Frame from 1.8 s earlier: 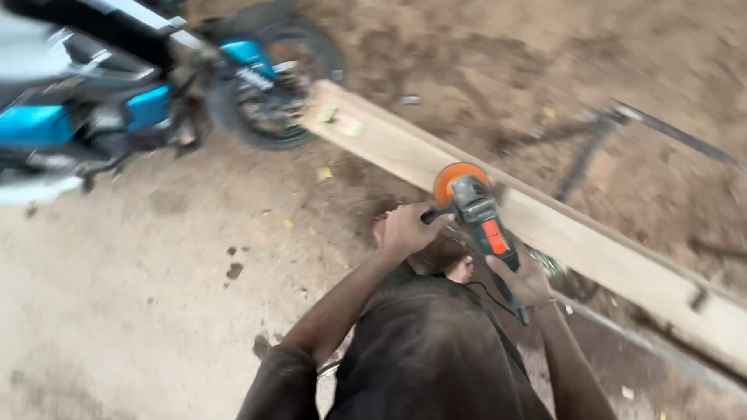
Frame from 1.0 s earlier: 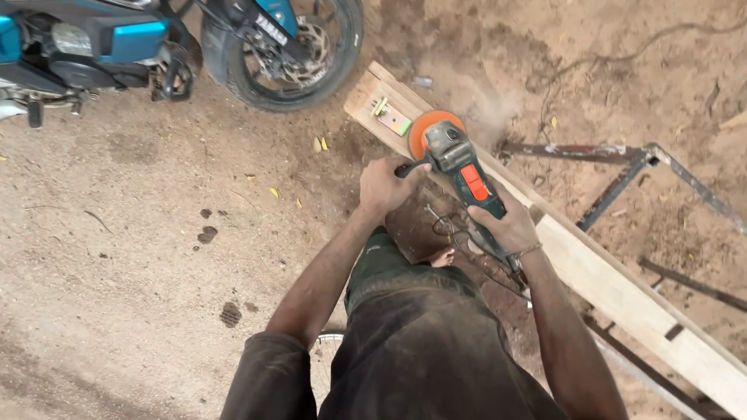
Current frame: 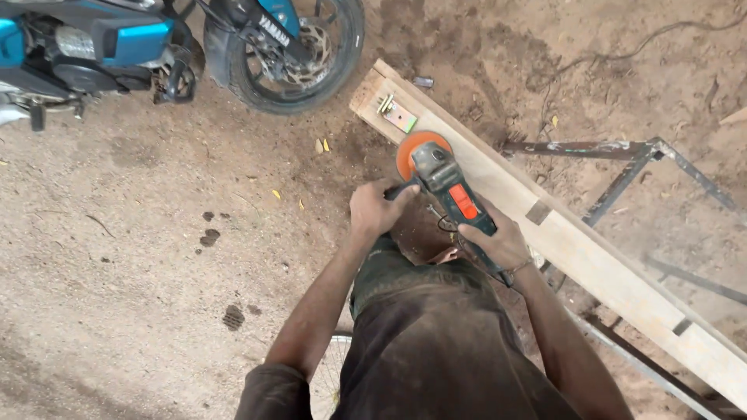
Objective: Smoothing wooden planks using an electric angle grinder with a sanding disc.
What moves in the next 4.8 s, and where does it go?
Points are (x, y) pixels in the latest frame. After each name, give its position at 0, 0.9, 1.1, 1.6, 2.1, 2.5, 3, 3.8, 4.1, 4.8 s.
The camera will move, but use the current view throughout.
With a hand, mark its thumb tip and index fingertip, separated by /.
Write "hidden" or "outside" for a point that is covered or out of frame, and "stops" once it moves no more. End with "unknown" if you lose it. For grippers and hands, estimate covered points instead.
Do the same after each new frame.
angle grinder with orange sanding disc: (447, 187) (552, 334) (552, 312) (549, 251) (594, 284) (641, 367) (492, 229) (609, 390) (607, 367) (527, 284)
left hand: (417, 190)/(403, 186) (535, 320)/(521, 306) (536, 302)/(518, 291) (520, 243)/(502, 235) (571, 272)/(550, 264) (632, 340)/(609, 319) (470, 224)/(462, 216) (597, 370)/(571, 351) (594, 351)/(572, 331) (505, 278)/(493, 270)
right hand: (462, 229)/(475, 193) (538, 382)/(560, 355) (537, 357)/(559, 332) (545, 302)/(565, 274) (586, 332)/(605, 306) (612, 392)/(626, 383) (496, 277)/(517, 246) outside/(603, 411) (579, 400)/(590, 387) (525, 337)/(544, 307)

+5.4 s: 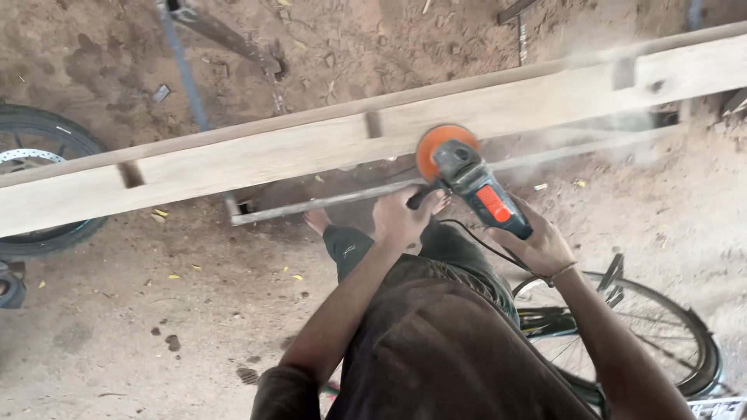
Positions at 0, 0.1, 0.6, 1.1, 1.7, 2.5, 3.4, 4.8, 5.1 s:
angle grinder with orange sanding disc: (476, 188) (495, 182) (350, 191) (377, 191) (445, 179) (373, 156) (572, 175) (593, 99) (611, 144)
left hand: (440, 193)/(428, 192) (462, 187)/(448, 186) (325, 203)/(321, 199) (348, 208)/(340, 206) (413, 193)/(398, 201) (351, 173)/(343, 179) (541, 183)/(517, 184) (570, 89)/(545, 88) (591, 128)/(561, 122)
right hand: (491, 233)/(508, 193) (509, 230)/(526, 192) (380, 230)/(394, 186) (398, 232)/(409, 193) (468, 224)/(480, 183) (398, 198)/(412, 158) (587, 225)/(597, 192) (589, 153)/(603, 134) (601, 190)/(611, 175)

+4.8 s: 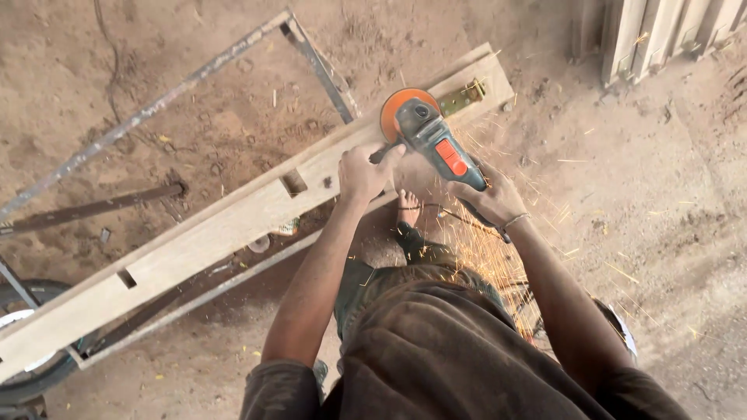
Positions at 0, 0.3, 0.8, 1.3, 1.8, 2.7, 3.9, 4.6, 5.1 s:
angle grinder with orange sanding disc: (437, 142) (472, 173) (363, 214) (270, 247) (272, 244) (473, 187) (413, 154) (353, 187) (451, 184)
long notched wooden plank: (239, 219) (239, 219) (239, 219) (239, 219) (239, 219) (281, 190) (271, 180) (280, 175) (302, 193)
left hand: (404, 150)/(392, 149) (439, 174)/(422, 170) (337, 229)/(329, 232) (243, 270)/(243, 270) (230, 285)/(222, 270) (236, 233)/(226, 202) (198, 239)/(159, 216) (202, 238)/(173, 230) (161, 292)/(130, 289)
right hand: (453, 190)/(472, 158) (481, 217)/(496, 191) (385, 254)/(398, 218) (297, 287)/(313, 240) (302, 291)/(302, 240) (483, 228)/(471, 209) (411, 195)/(426, 177) (362, 232)/(375, 200) (453, 229)/(462, 200)

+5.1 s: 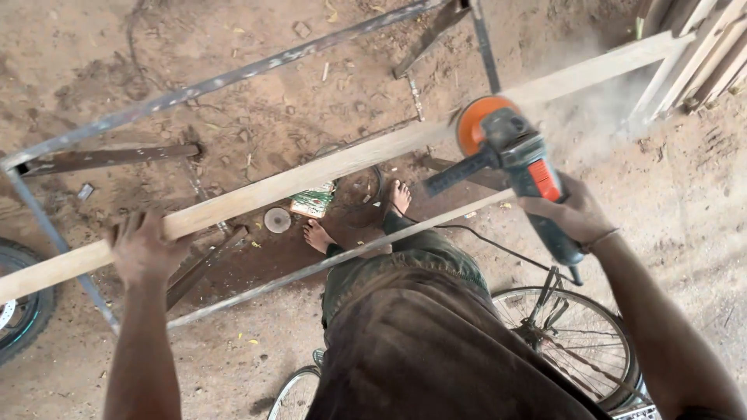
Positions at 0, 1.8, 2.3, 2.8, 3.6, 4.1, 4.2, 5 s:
angle grinder with orange sanding disc: (525, 163) (686, 143) (637, 155) (707, 117) (439, 169) (427, 151) (434, 149) (192, 201)
long notched wooden plank: (338, 165) hidden hidden hidden (317, 160) (256, 144) (231, 153) (266, 141)
right hand: (524, 205)/(528, 182) (676, 184)/(676, 170) (639, 194)/(637, 183) (694, 155)/(698, 150) (442, 209)/(445, 185) (429, 182)/(434, 169) (433, 175)/(437, 165) (208, 238)/(221, 198)

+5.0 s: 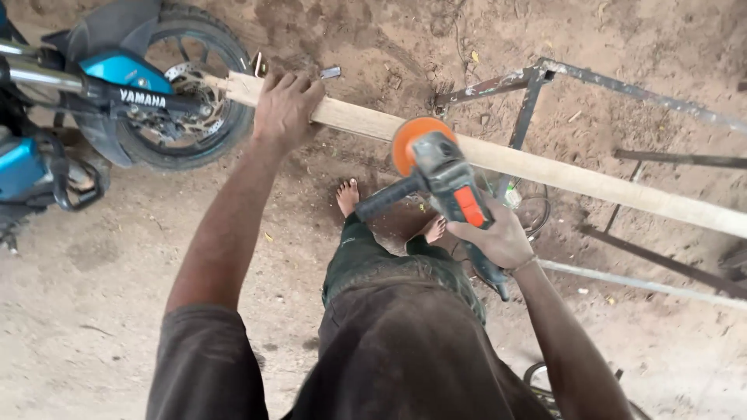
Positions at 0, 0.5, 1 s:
angle grinder with orange sanding disc: (449, 187) (549, 211) (688, 248)
long notched wooden plank: (502, 160) (559, 169) (530, 178)
left hand: (319, 130)/(315, 92) (329, 129)/(328, 94) (319, 149)/(306, 119)
right hand: (453, 229)/(468, 197) (541, 251)/(552, 230) (676, 280)/(677, 269)

